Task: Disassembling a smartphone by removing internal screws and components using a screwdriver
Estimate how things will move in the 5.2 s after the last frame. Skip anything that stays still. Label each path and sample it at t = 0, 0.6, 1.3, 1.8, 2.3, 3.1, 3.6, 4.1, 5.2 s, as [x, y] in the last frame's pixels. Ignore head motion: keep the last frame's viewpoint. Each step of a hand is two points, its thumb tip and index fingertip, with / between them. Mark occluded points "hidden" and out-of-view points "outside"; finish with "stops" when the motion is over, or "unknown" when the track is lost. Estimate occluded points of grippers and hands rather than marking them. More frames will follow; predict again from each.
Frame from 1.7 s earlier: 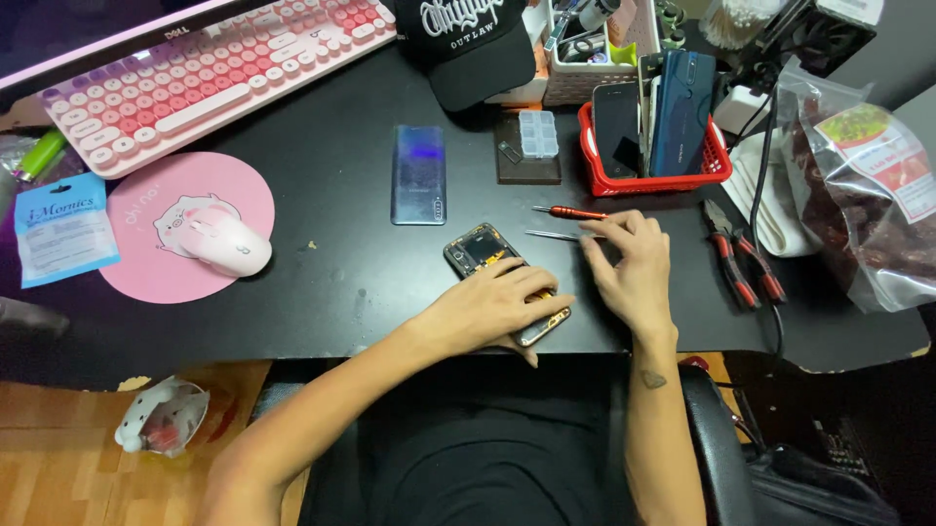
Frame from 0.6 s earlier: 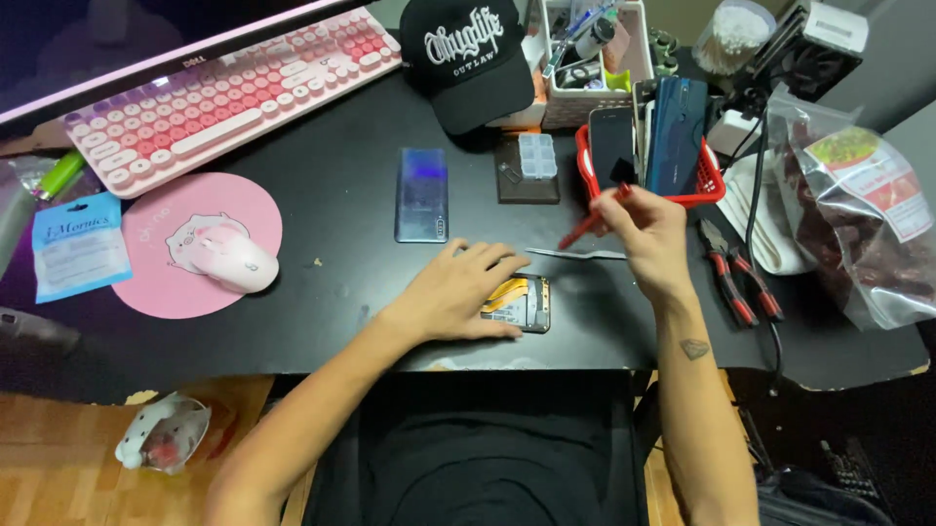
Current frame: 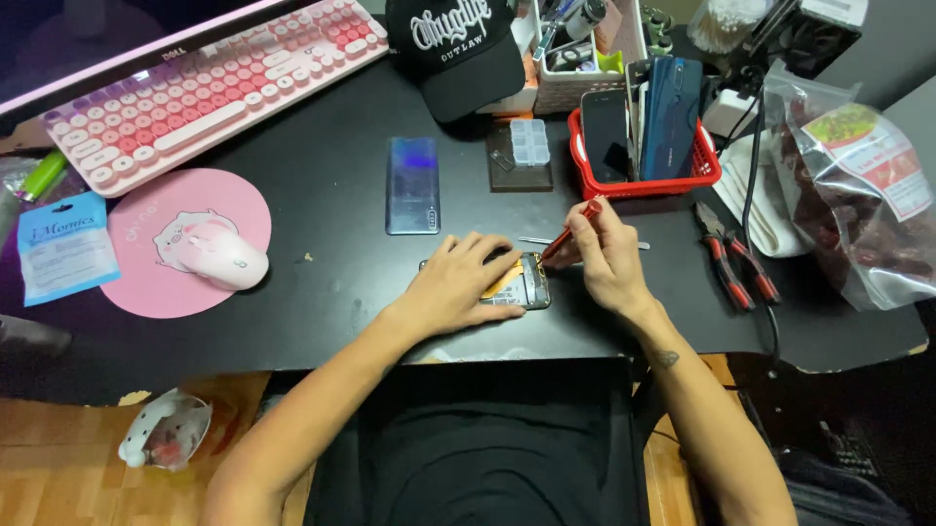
red precision screwdriver: [567, 235] [560, 242] [548, 242] [554, 242] [555, 243] [554, 264] [569, 270] stops
right hand: [573, 218]/[563, 228] [557, 230]/[559, 238] [529, 244]/[540, 240] [534, 253]/[538, 206] [540, 253]/[549, 232] [543, 270]/[556, 265] [562, 274]/[538, 236] [552, 264]/[538, 235] [552, 272]/[533, 247]

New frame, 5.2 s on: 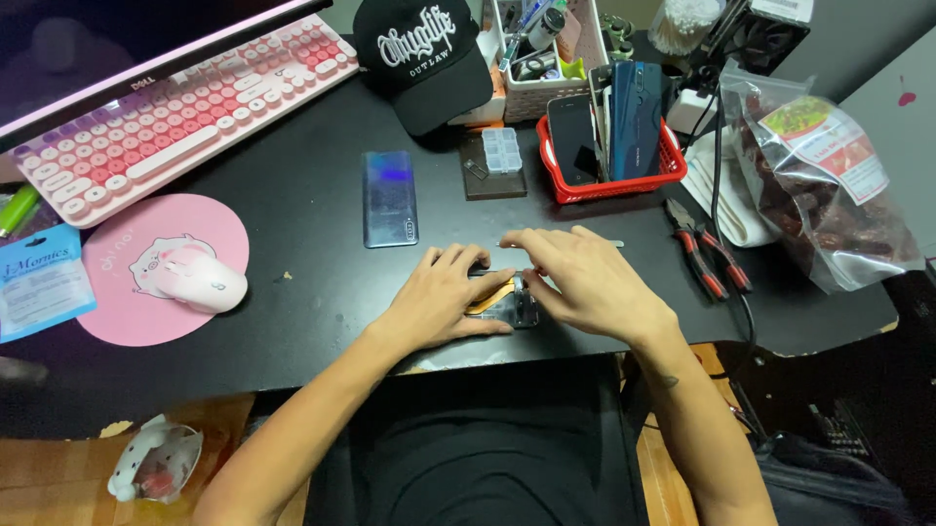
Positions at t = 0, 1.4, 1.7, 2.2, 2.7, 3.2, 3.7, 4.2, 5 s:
left hand: [509, 332]/[508, 277] [509, 327]/[506, 274] [508, 327]/[506, 275] [506, 326]/[507, 273] [508, 326]/[507, 273] [506, 324]/[506, 273] [506, 324]/[505, 272] [504, 325]/[504, 273] [501, 292]/[512, 267]
right hand: [528, 273]/[507, 250] [523, 269]/[513, 238] [533, 277]/[519, 251] [530, 275]/[518, 240] [523, 270]/[515, 234] stops

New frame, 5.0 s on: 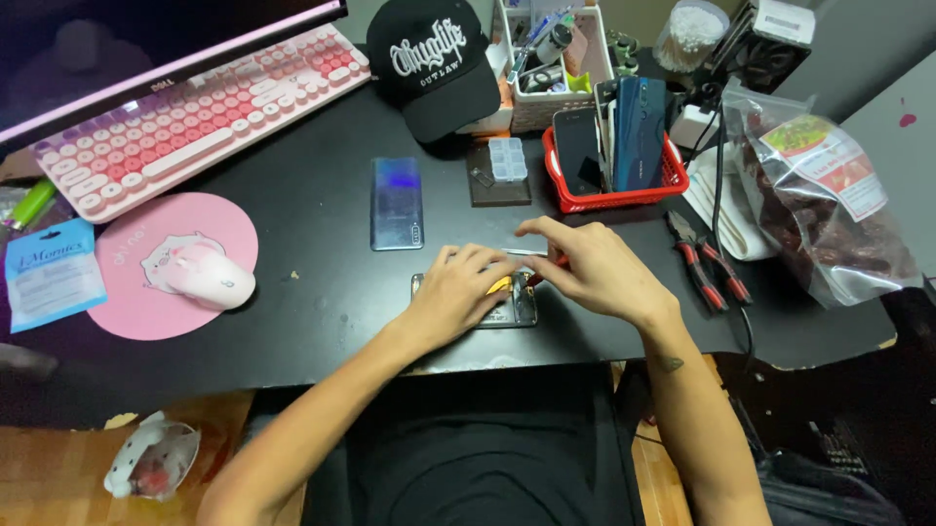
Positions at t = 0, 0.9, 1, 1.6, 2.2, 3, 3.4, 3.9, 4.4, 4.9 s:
red precision screwdriver: [553, 263] [557, 266] [559, 266] [594, 268] [569, 265] [550, 259] stops
left hand: [506, 296]/[518, 273] [520, 282]/[542, 235] [517, 290]/[536, 231] [524, 287]/[563, 259] [522, 289]/[543, 241] [506, 296]/[527, 224] [504, 297]/[526, 220] [503, 297]/[528, 222] [506, 298]/[528, 220] [518, 302]/[532, 236]
right hand: [534, 263]/[519, 234] [549, 262]/[529, 230] [547, 262]/[532, 234] [586, 263]/[564, 221] [553, 273]/[548, 247] [540, 259]/[527, 235] [539, 256]/[529, 236] [537, 267]/[523, 236] [539, 276]/[523, 245] [525, 276]/[517, 244]

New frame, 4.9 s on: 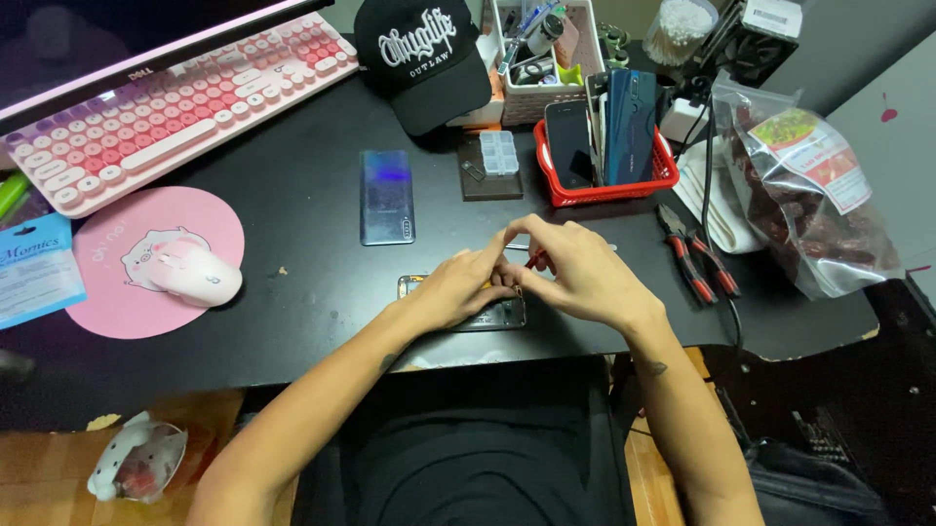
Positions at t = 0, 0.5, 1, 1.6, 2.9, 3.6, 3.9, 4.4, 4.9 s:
red precision screwdriver: [537, 257] [532, 258] [530, 260] [528, 265] [532, 265] [540, 257] [568, 244] [572, 254] [573, 257]
left hand: [509, 297]/[522, 231] [509, 289]/[510, 275] [511, 291]/[524, 241] [498, 293]/[519, 214] [520, 294]/[528, 257] [507, 286]/[535, 241] [511, 280]/[548, 243] [512, 282]/[554, 248] [490, 254]/[504, 176]
right hand: [515, 271]/[507, 239] [511, 266]/[507, 237] [529, 265]/[509, 225] [519, 259]/[510, 233] [534, 272]/[505, 228] [536, 243]/[525, 207] [566, 228]/[553, 189] [566, 243]/[549, 207] [568, 244]/[549, 204]

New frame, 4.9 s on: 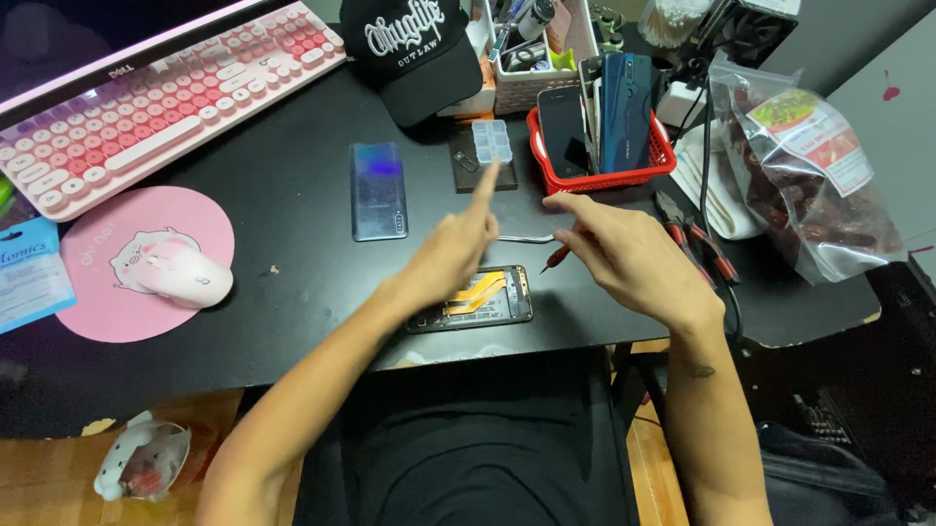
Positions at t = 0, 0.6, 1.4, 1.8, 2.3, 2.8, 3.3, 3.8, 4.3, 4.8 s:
red precision screwdriver: [566, 248] [564, 250] [547, 260] [531, 268] [531, 270] [534, 267] [538, 262] [535, 261] [536, 248] [546, 260]
left hand: [484, 246]/[495, 167] [459, 172]/[473, 90] [521, 300]/[527, 254] [501, 335]/[514, 257] [503, 334]/[508, 258] [506, 334]/[517, 259] stops
right hand: [561, 235]/[541, 194] [557, 240]/[543, 209] [541, 245]/[521, 222] [523, 257]/[513, 243] [525, 256]/[513, 245] [524, 268]/[526, 263] [520, 265]/[521, 248] [515, 265]/[508, 237] [523, 273]/[523, 251] [518, 271]/[524, 248]

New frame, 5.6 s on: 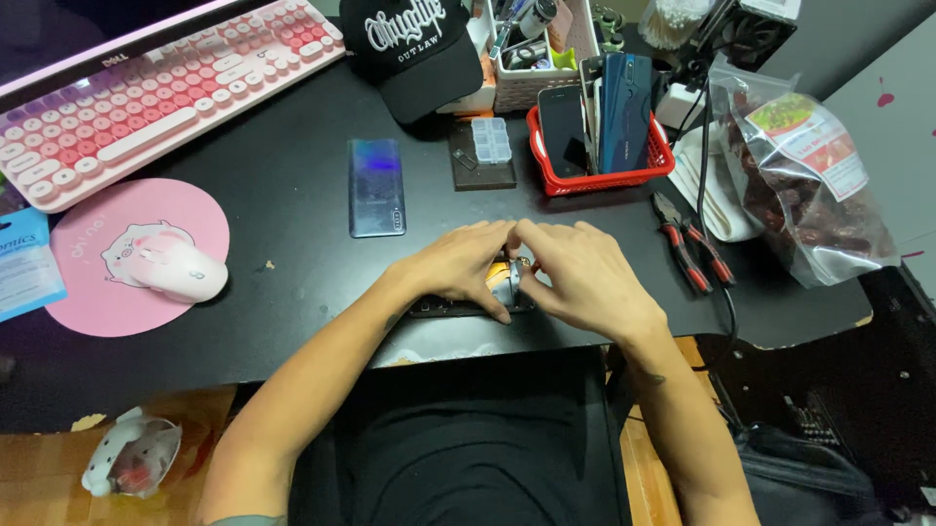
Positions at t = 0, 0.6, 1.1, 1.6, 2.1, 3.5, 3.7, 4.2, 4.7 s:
left hand: [505, 328]/[514, 253] [505, 329]/[512, 256] [507, 328]/[518, 252] [507, 330]/[516, 253] [509, 329]/[514, 256] [505, 328]/[517, 253] [503, 327]/[511, 257] [507, 310]/[514, 252] [516, 287]/[519, 248]
right hand: [521, 270]/[524, 255] [527, 253]/[528, 236] [526, 266]/[527, 249] [532, 282]/[533, 260] [528, 275]/[530, 255] [528, 251]/[533, 223] [527, 245]/[544, 219] [514, 253]/[523, 222] [530, 254]/[517, 223]

